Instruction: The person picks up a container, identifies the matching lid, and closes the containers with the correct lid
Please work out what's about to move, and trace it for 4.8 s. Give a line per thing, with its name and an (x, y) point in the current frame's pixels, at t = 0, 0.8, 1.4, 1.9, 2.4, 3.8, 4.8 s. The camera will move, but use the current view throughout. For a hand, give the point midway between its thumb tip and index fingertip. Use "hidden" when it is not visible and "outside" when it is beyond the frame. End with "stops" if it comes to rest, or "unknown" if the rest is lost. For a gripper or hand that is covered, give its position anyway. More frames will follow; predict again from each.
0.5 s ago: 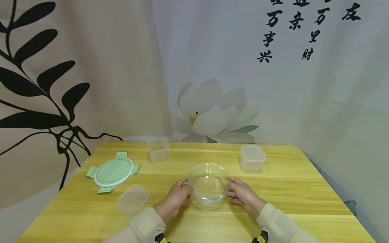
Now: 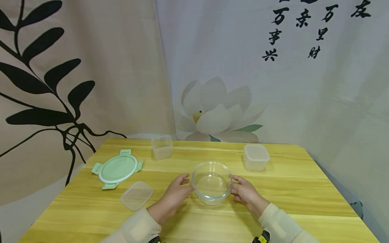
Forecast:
left hand: (189, 180) (166, 161) (137, 152) (116, 148) (105, 145) (87, 153) (92, 164)

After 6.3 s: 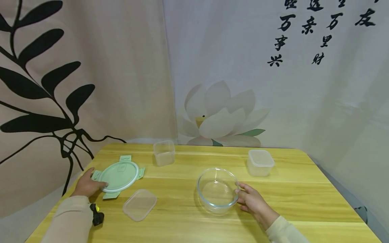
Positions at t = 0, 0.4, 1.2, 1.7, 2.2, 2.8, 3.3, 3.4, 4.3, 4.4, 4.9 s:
round green lid with four flaps: (119, 177) (118, 177) (118, 177) (118, 176) (119, 174) (119, 172) (117, 165) (117, 162) (136, 157) (140, 158) (157, 158)
left hand: (96, 175) (95, 174) (92, 174) (93, 170) (94, 169) (94, 163) (92, 156) (91, 154) (108, 148) (113, 148) (132, 145)
right hand: (232, 186) (232, 187) (232, 187) (232, 187) (232, 187) (231, 187) (232, 186) (232, 186) (235, 186) (236, 186) (240, 181)

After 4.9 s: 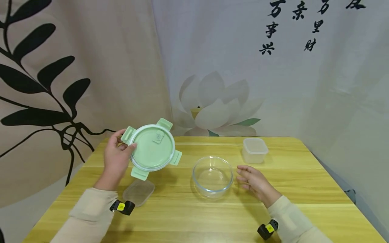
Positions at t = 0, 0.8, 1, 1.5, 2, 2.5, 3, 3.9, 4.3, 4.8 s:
round green lid with four flaps: (152, 148) (169, 147) (177, 148) (189, 145) (203, 146) (209, 153) (214, 151) (217, 153) (217, 157) (215, 159)
left hand: (127, 136) (151, 137) (161, 139) (176, 142) (190, 149) (200, 156) (201, 163) (187, 155) (184, 150) (190, 149)
right hand: (234, 169) (232, 155) (231, 151) (219, 150) (214, 147) (212, 148) (213, 149) (225, 153) (227, 156) (227, 157)

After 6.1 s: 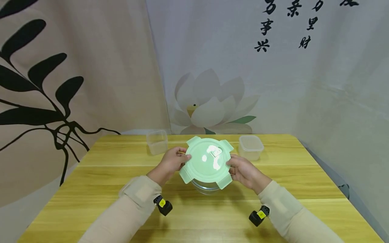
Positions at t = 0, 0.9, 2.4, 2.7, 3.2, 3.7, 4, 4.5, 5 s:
round green lid with four flaps: (208, 161) (210, 163) (210, 168) stops
left hand: (187, 154) (190, 157) (189, 165) stops

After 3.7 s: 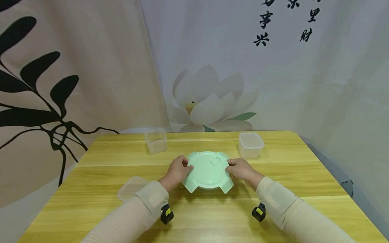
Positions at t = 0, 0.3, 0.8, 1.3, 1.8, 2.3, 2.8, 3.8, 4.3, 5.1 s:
left hand: (188, 166) (188, 165) (187, 167) (186, 166) (187, 166) (185, 158) (186, 159) (188, 161) stops

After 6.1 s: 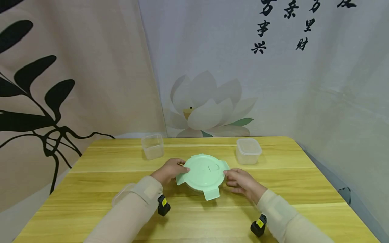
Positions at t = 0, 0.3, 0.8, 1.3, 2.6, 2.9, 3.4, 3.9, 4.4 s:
right hand: (222, 172) (219, 168) (215, 168) (215, 169) (217, 169) stops

